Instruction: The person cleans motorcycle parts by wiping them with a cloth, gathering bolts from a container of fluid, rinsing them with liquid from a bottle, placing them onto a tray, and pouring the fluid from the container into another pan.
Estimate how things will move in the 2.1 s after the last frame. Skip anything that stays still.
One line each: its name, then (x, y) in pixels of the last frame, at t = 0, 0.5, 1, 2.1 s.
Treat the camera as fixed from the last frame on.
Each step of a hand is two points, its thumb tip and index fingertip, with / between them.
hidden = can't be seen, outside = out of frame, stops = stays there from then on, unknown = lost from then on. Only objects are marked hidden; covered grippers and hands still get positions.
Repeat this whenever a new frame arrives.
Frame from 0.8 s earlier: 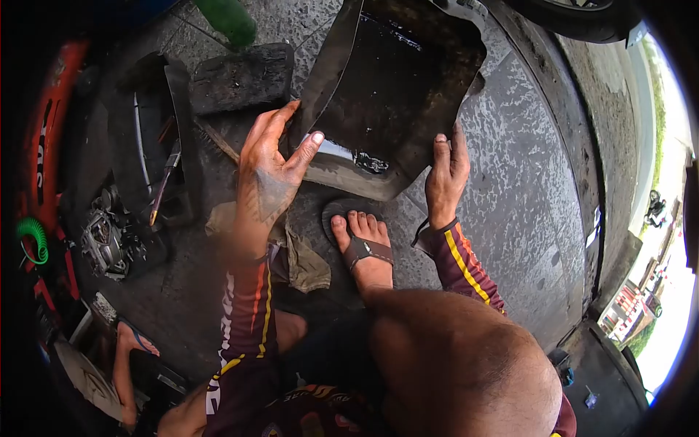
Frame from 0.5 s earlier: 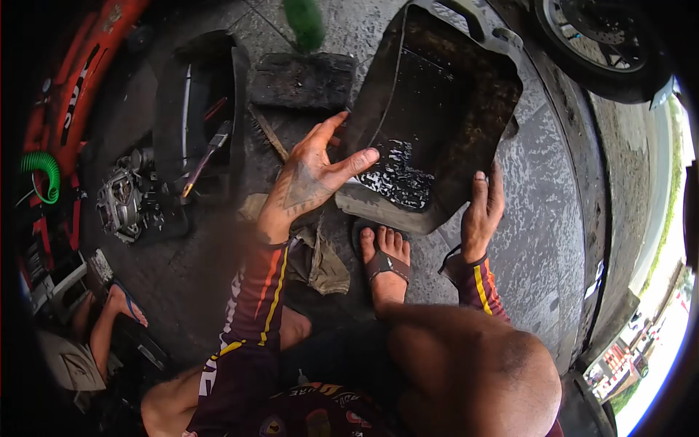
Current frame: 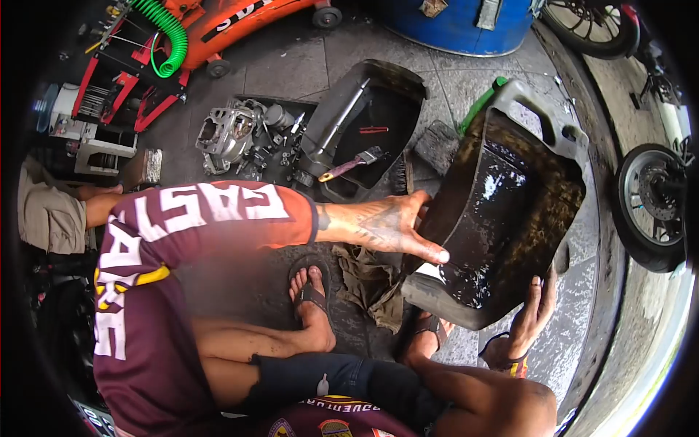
black cut-open jerrycan pan with brown grime: (505, 213) (359, 54) (328, 32) (322, 39)
left hand: (435, 262)/(432, 205) (291, 81)/(312, 64) (319, 85)/(317, 59) (322, 73)/(312, 75)
right hand: (539, 283)/(550, 266) (457, 39)/(458, 4) (393, 30)/outside (401, 32)/outside

